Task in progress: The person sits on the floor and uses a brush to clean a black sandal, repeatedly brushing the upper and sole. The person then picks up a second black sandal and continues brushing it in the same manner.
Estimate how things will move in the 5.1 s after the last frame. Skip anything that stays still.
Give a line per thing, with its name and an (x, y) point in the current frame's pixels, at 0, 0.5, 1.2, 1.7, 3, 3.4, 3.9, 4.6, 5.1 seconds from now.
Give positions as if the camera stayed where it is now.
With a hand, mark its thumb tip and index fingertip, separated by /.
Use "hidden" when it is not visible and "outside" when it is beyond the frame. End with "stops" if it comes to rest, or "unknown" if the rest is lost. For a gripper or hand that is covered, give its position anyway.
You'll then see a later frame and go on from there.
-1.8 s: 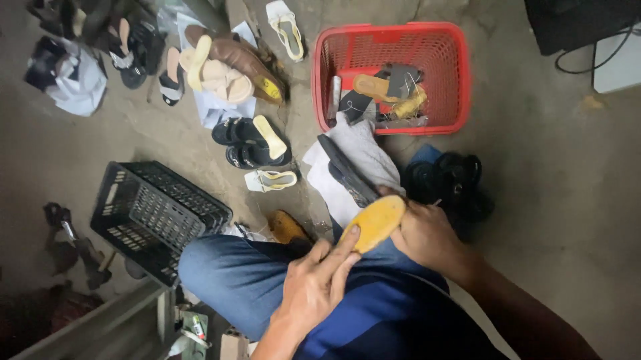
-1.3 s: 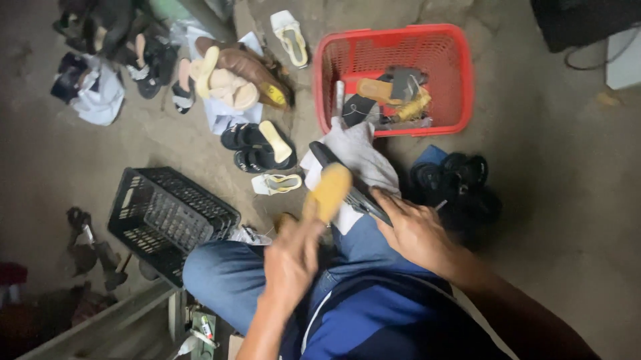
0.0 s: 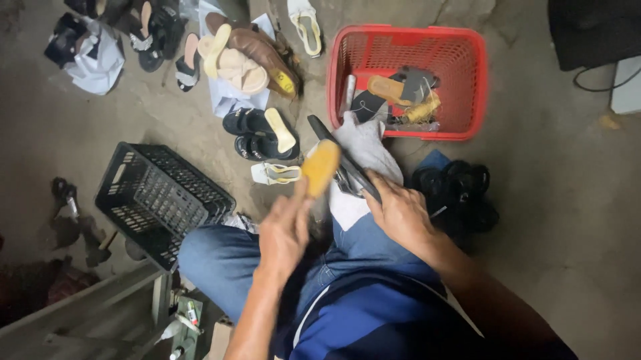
yellow wooden shoe brush: (319, 169) (341, 178) (308, 152) (365, 188) (316, 171) (319, 176) (306, 183) (265, 157) (306, 177)
black thong sandal: (346, 163) (337, 152) (344, 164) (342, 151) (357, 182) (353, 180) (348, 184) (343, 198) (364, 124)
left hand: (321, 212)/(327, 197) (320, 208)/(324, 196) (311, 195)/(315, 182) (332, 213)/(339, 202) (309, 203)/(309, 182) (310, 205)/(307, 185) (300, 211)/(298, 191) (276, 201)/(267, 179) (301, 209)/(296, 186)
right hand: (367, 192)/(371, 174) (369, 195)/(371, 184) (363, 193)/(368, 173) (370, 193)/(377, 178) (351, 194)/(356, 167) (348, 193)/(354, 167) (349, 185)/(351, 170) (333, 154)/(326, 158) (370, 92)/(371, 98)

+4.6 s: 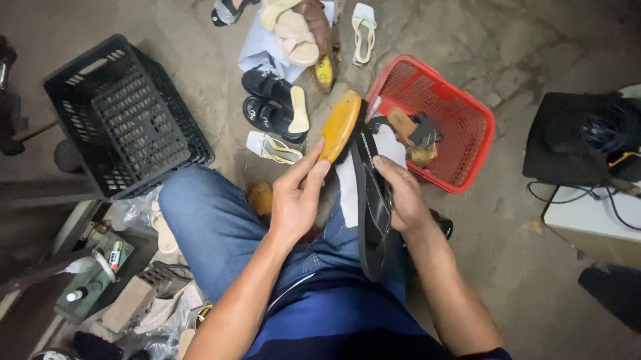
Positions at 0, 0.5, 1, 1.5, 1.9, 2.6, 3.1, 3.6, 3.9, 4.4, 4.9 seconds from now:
yellow wooden shoe brush: (340, 127) (361, 164) (355, 153) (367, 173) (355, 132) (374, 164) (372, 184) (386, 200) (370, 167) (377, 172) (365, 165)
black thong sandal: (372, 198) (414, 143) (411, 163) (402, 173) (399, 171) (389, 180) (410, 151) (431, 137) (394, 156) (432, 143) (397, 149)
left hand: (330, 172)/(328, 149) (342, 190)/(346, 167) (346, 184)/(351, 168) (345, 193)/(352, 183) (349, 166)/(354, 150) (356, 192)/(364, 174) (351, 220)/(356, 193) (356, 230)/(363, 202) (360, 198)/(355, 169) (359, 198)/(356, 174) (355, 195)/(351, 170)
right hand: (382, 155)/(373, 156) (437, 118)/(430, 124) (457, 159)/(443, 165) (440, 184)/(430, 187) (438, 187)/(429, 189) (442, 191)/(411, 192) (413, 189)/(407, 166) (438, 177)/(411, 145) (386, 176)/(386, 152) (400, 167)/(412, 141) (397, 162)/(399, 147)

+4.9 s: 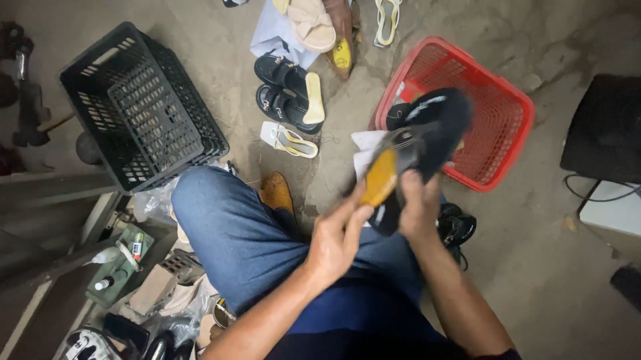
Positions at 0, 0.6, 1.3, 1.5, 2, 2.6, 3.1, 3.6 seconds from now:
yellow wooden shoe brush: (381, 177) (381, 176) (396, 177) (399, 184) (355, 216) (375, 221) (383, 233) (336, 215)
black thong sandal: (418, 152) (409, 148) (421, 148) (440, 144) (465, 141) (414, 179) (390, 200) (437, 194)
left hand: (369, 209)/(365, 182) (369, 209)/(363, 182) (380, 213)/(375, 187) (381, 216)/(379, 191) (348, 242)/(348, 223) (363, 251)/(360, 225) (373, 271)/(373, 241) (327, 248)/(328, 226)
right hand: (417, 168)/(420, 149) (400, 156)/(396, 139) (438, 145)/(407, 134) (453, 149)/(413, 133) (469, 155)/(431, 135) (405, 197)/(416, 178) (393, 214)/(397, 189) (476, 177)/(415, 171)

